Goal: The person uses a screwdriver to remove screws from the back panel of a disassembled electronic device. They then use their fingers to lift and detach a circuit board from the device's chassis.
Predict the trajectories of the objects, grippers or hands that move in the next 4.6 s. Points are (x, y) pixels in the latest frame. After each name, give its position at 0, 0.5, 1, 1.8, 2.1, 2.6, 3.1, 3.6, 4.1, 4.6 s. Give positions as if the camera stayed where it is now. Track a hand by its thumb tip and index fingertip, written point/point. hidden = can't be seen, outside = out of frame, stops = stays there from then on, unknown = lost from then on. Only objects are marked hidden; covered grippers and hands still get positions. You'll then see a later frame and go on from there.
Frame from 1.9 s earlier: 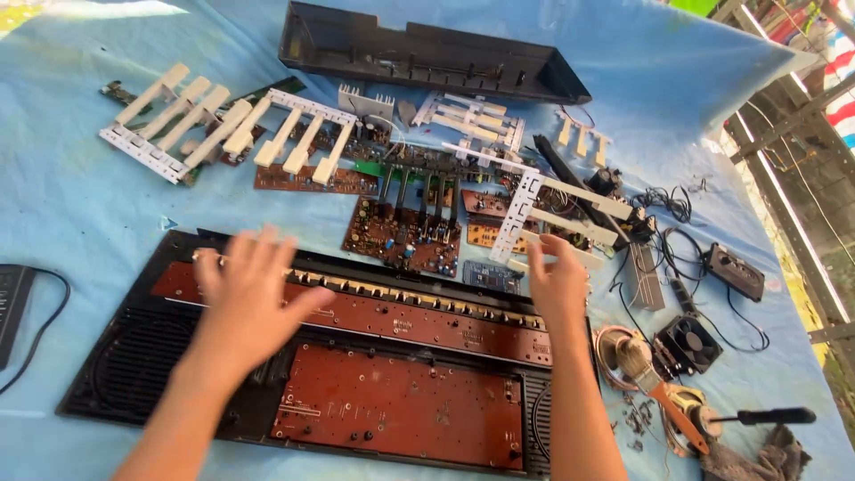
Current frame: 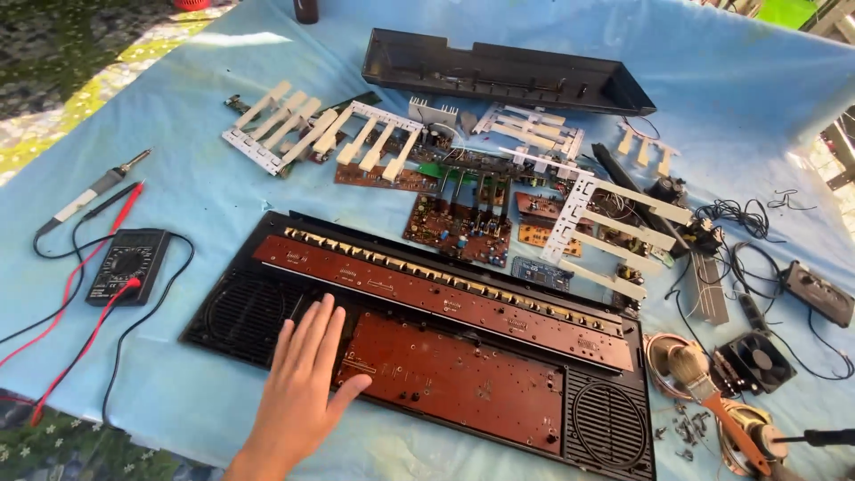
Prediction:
clear-handled tester screwdriver: hidden (354, 442) (490, 440) (488, 328) (505, 332) (520, 328) (514, 329) (503, 330) (526, 327) (529, 327)
left hand: (369, 378)/(342, 308) outside outside (412, 306)/(417, 301) (409, 308)/(417, 301) (412, 303)/(416, 299) stops

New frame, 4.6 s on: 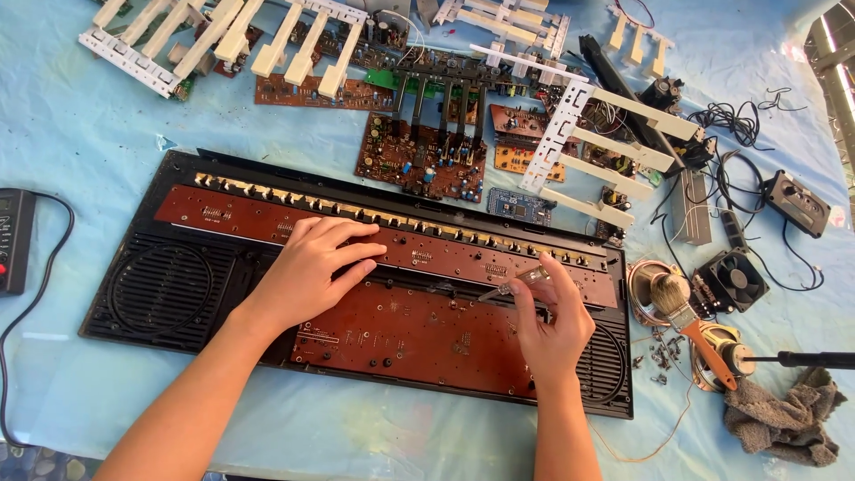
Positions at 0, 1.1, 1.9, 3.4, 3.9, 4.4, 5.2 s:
clear-handled tester screwdriver: (514, 285) (501, 296) stops
right hand: (519, 281)/(546, 258) (504, 287)/(522, 264) (503, 294)/(521, 277) (509, 286)/(526, 269) (509, 288)/(526, 272) (491, 296)/(508, 290) (502, 295)/(497, 285)

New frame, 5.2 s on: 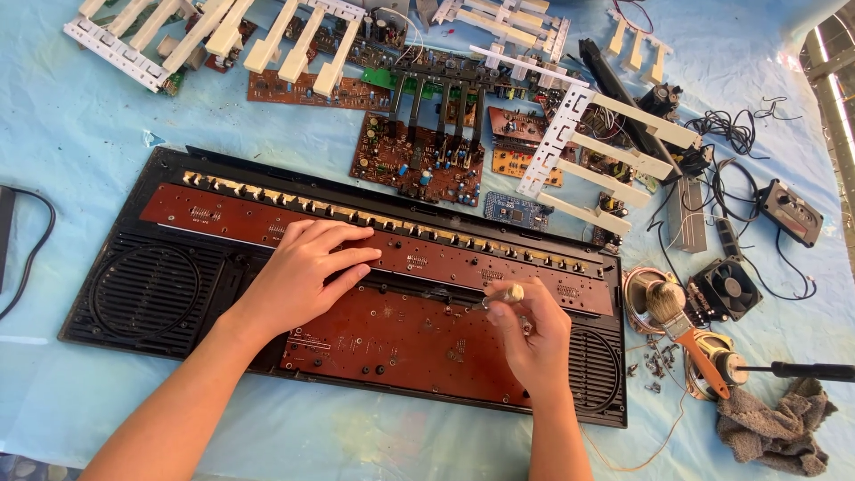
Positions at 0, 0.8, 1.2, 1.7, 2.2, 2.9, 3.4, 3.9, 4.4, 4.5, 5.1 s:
clear-handled tester screwdriver: (498, 297) (500, 296) (485, 309) (503, 305) (512, 303) (514, 297) (511, 301) (506, 307) (504, 305) (501, 304) (488, 300)
right hand: (498, 302)/(493, 292) (502, 300)/(494, 289) (481, 312)/(487, 306) (484, 303)/(499, 302) (490, 300)/(507, 300) (495, 291)/(510, 288) (495, 296)/(505, 292) (498, 306)/(494, 297) (487, 300)/(498, 287) (483, 304)/(507, 295) (475, 300)/(497, 302)

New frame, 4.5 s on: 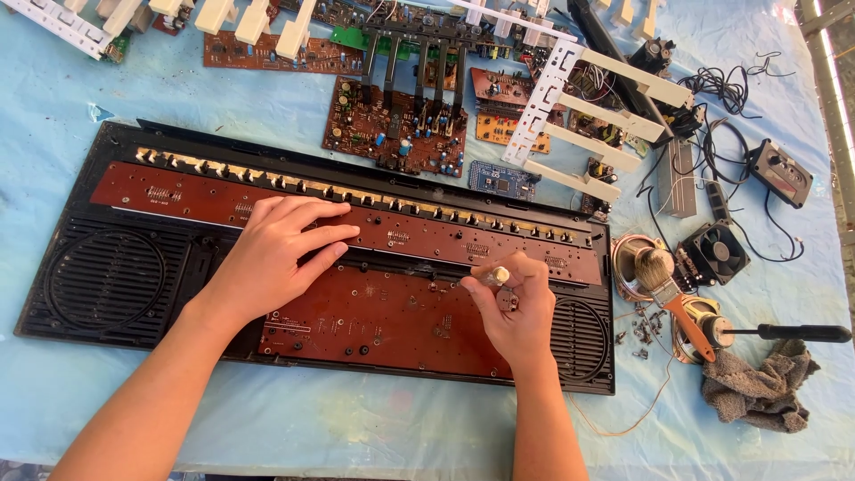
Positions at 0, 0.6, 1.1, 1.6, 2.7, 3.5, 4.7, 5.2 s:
clear-handled tester screwdriver: (486, 279) (473, 276) (478, 279) (476, 270) (473, 269) (473, 275) (487, 276) (432, 307)
right hand: (467, 280)/(492, 270) (459, 277)/(482, 278) (460, 276)/(488, 279) (469, 277)/(480, 278) (478, 273)/(467, 251) (469, 280)/(471, 276) (480, 277)/(484, 270) (432, 311)/(463, 292)

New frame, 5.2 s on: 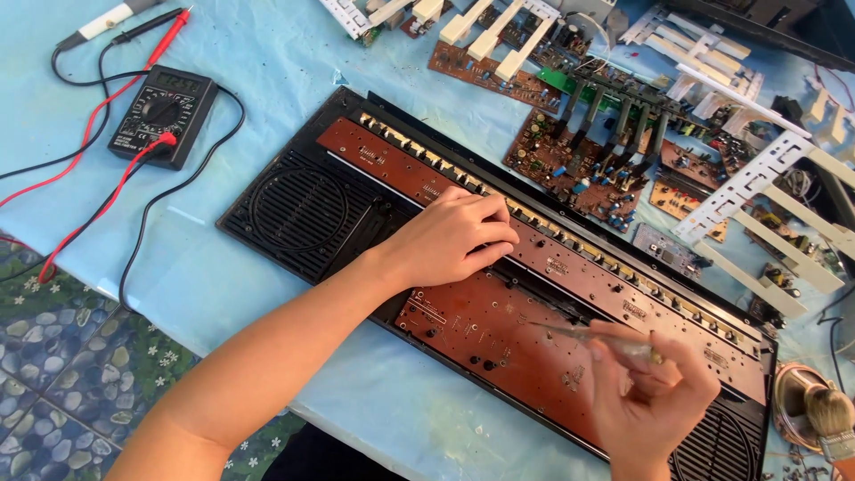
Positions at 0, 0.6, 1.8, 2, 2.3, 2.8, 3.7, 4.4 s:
clear-handled tester screwdriver: (604, 342) (469, 341) (466, 352) (465, 352) (452, 352) (453, 350) (460, 361) (451, 359)
left hand: (508, 248)/(513, 245) (508, 246)/(509, 248) (509, 246)/(508, 246) (508, 244)/(509, 247) (509, 242)/(508, 248) (508, 234)/(508, 241) (507, 229)/(508, 239) (507, 223)/(504, 237)
right hand: (596, 347)/(657, 337) (471, 347)/(475, 335) (468, 364)/(472, 350) (466, 365)/(473, 355) (463, 370)/(463, 352) (465, 367)/(465, 352) (462, 379)/(472, 365) (457, 375)/(464, 364)

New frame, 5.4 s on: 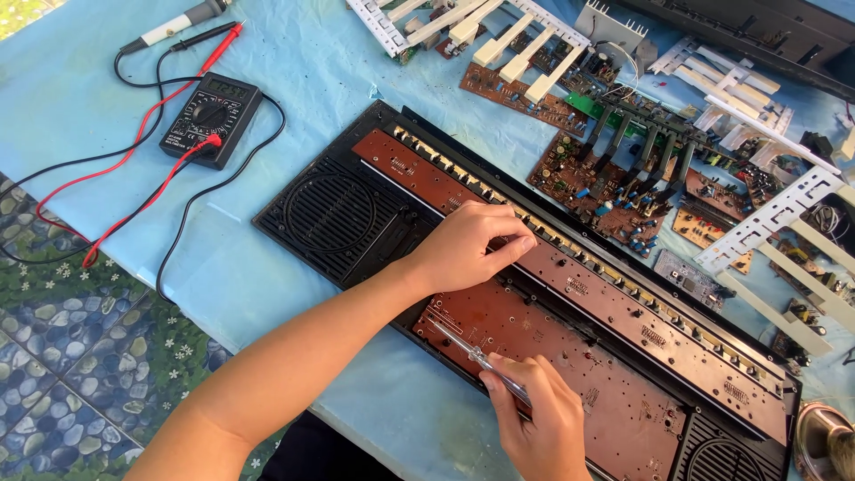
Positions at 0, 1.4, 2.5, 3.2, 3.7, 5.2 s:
clear-handled tester screwdriver: (484, 361) (577, 376) (558, 331) (571, 328) (573, 332) (538, 350)
left hand: (531, 242)/(529, 253) (414, 322)/(475, 254) (412, 322)/(449, 250) (417, 322)/(458, 251) (422, 324)/(462, 253) (483, 234)/(462, 238)
right hand: (490, 376)/(493, 362) (585, 397)/(597, 382) (570, 353)/(572, 337) (587, 348)/(583, 336) (589, 353)/(583, 339) (553, 362)/(558, 356)

